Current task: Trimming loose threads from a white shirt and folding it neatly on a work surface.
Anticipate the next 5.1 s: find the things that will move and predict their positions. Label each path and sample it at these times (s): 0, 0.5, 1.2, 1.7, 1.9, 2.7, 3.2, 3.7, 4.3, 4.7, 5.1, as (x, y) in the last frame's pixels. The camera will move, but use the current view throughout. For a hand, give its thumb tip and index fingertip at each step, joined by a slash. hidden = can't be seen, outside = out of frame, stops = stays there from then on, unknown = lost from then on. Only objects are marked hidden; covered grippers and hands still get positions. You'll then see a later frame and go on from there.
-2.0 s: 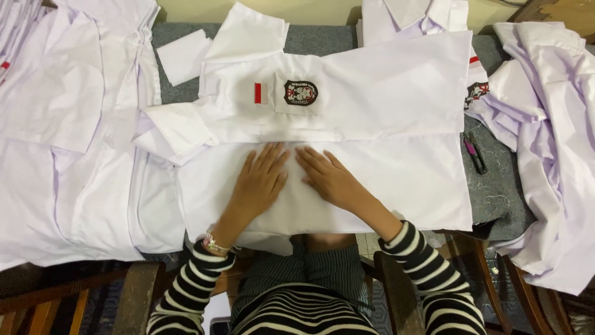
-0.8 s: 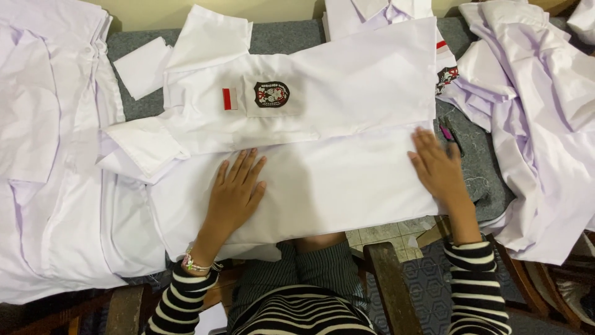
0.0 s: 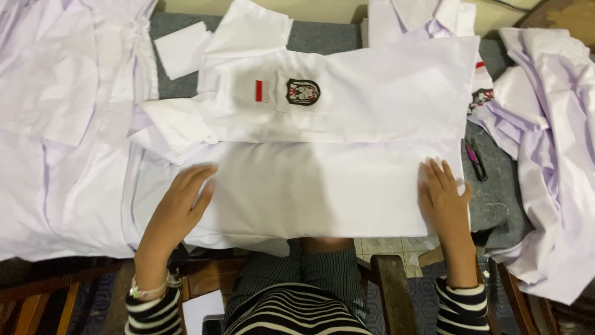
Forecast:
left hand: (212, 189)/(218, 171) (225, 182)/(224, 157) (214, 38)/(197, 46) (208, 39)/(206, 48) (212, 35)/(204, 34) (320, 84)/(317, 58) (319, 82)/(307, 52) (317, 91)/(324, 71) (316, 90)/(322, 72) (404, 168)/(412, 149) (399, 179)/(411, 155)
right hand: (422, 185)/(422, 165) (383, 160)/(386, 141) (471, 29)/(473, 47) (462, 34)/(467, 56) (469, 29)/(487, 31) (408, 68)/(417, 49) (435, 66)/(455, 46) (344, 182)/(342, 157) (445, 175)/(457, 158) (379, 182)/(378, 164) (444, 180)/(451, 158)

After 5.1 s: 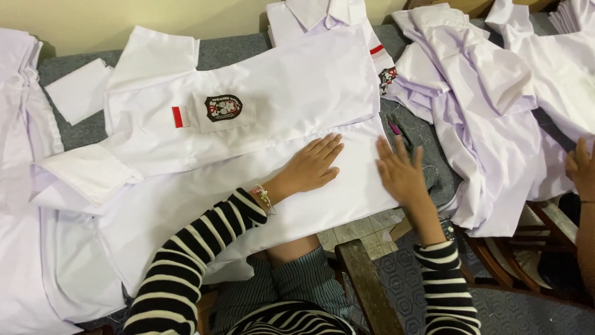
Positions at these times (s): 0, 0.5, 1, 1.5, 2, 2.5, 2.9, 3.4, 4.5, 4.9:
left hand: (337, 172)/(342, 147) (339, 171)/(341, 145) (338, 172)/(342, 145) (336, 167)/(342, 145) (335, 168)/(342, 146) (334, 169)/(341, 146) (334, 166)/(340, 145) (334, 167)/(340, 144) (171, 225)/(165, 194) (170, 218)/(162, 190)
right hand: (376, 162)/(378, 141) (340, 156)/(336, 135) (364, 140)/(365, 121) (358, 187)/(355, 166) (421, 175)/(424, 159) (409, 198)/(414, 196) (359, 175)/(351, 159) (361, 137)/(363, 120) (347, 147)/(343, 129) (227, 262)/(203, 223)

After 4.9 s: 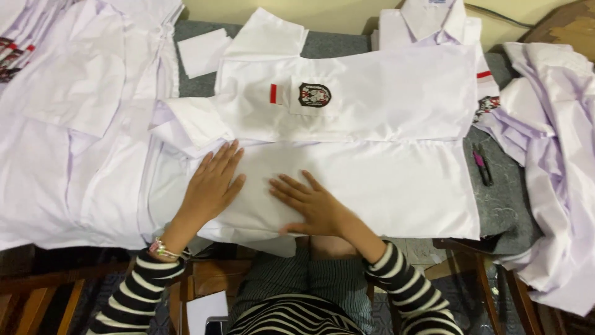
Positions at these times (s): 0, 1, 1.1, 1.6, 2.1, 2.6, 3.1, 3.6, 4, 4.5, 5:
left hand: (245, 177)/(245, 151) (246, 177)/(245, 150) (246, 177)/(245, 151) (225, 172)/(235, 160) (232, 137)/(224, 128) (244, 113)/(234, 103) unknown
right hand: (281, 232)/(271, 190) (282, 245)/(287, 241) (279, 232)/(270, 216) (282, 230)/(279, 223) (229, 134)/(233, 115) (245, 120)/(245, 117) (241, 121)/(241, 119) (243, 133)/(243, 130) (247, 124)/(236, 122) (245, 125)/(239, 123) (240, 127)/(240, 130)

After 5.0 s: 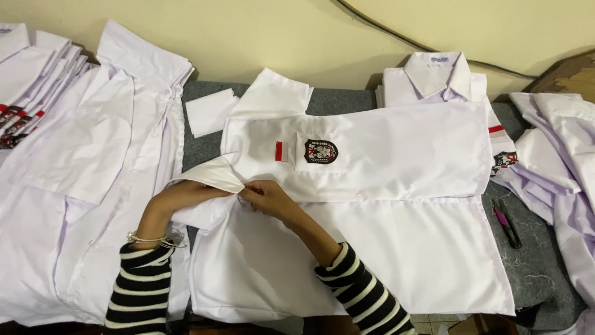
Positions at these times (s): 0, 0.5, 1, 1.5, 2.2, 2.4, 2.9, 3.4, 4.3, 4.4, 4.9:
left hand: (237, 191)/(229, 181) (237, 189)/(227, 182) (228, 191)/(218, 185) (232, 190)/(218, 186) (225, 200)/(234, 176) (206, 173)/(211, 175) (239, 158)/(253, 165) (239, 160)/(248, 170) (241, 163)/(251, 169) (240, 163)/(250, 166) (244, 161)/(252, 162)
right hand: (241, 193)/(240, 194) (241, 195)/(242, 194) (239, 195)/(246, 191) (243, 192)/(247, 186) (243, 193)/(246, 189) (243, 191)/(249, 189) (255, 181)/(254, 174) (262, 175)/(254, 176) (258, 180)/(254, 177) (256, 180)/(254, 181) (252, 178)/(258, 184)

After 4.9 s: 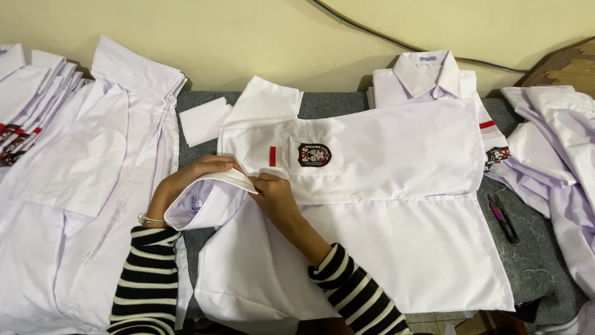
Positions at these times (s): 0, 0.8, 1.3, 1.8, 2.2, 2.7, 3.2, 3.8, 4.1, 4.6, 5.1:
left hand: (236, 166)/(245, 167) (229, 169)/(240, 174) (229, 160)/(244, 168) (184, 202)/(184, 214) (188, 192)/(183, 189) (178, 197)/(154, 195) (219, 217)/(214, 207) (209, 218)/(213, 210) (215, 233)/(218, 213) (215, 237)/(219, 211) (213, 240)/(215, 212)
right hand: (246, 183)/(252, 188) (250, 177)/(252, 179) (255, 172)/(253, 178) (245, 187)/(237, 180) (226, 206)/(223, 201) (233, 201)/(227, 199) (228, 203)/(221, 201) (236, 204)/(232, 206) (238, 204)/(232, 205) (226, 206)/(225, 201) (220, 211)/(220, 204)

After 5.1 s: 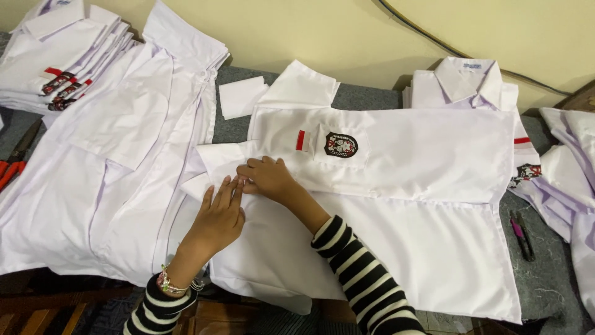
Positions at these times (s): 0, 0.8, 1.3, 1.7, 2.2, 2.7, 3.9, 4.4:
left hand: (239, 210)/(243, 185) (241, 203)/(242, 182) (241, 184)/(234, 165) (241, 183)/(234, 164) (241, 185)/(234, 166) (241, 186)/(233, 168) (290, 227)/(298, 203) (348, 254)/(354, 224)
right hand: (246, 184)/(246, 179) (252, 181)/(263, 164) (318, 176)/(312, 158) (371, 176)/(369, 159) (390, 190)/(382, 171) (469, 233)/(468, 209) (405, 234)/(402, 211) (397, 233)/(397, 219)

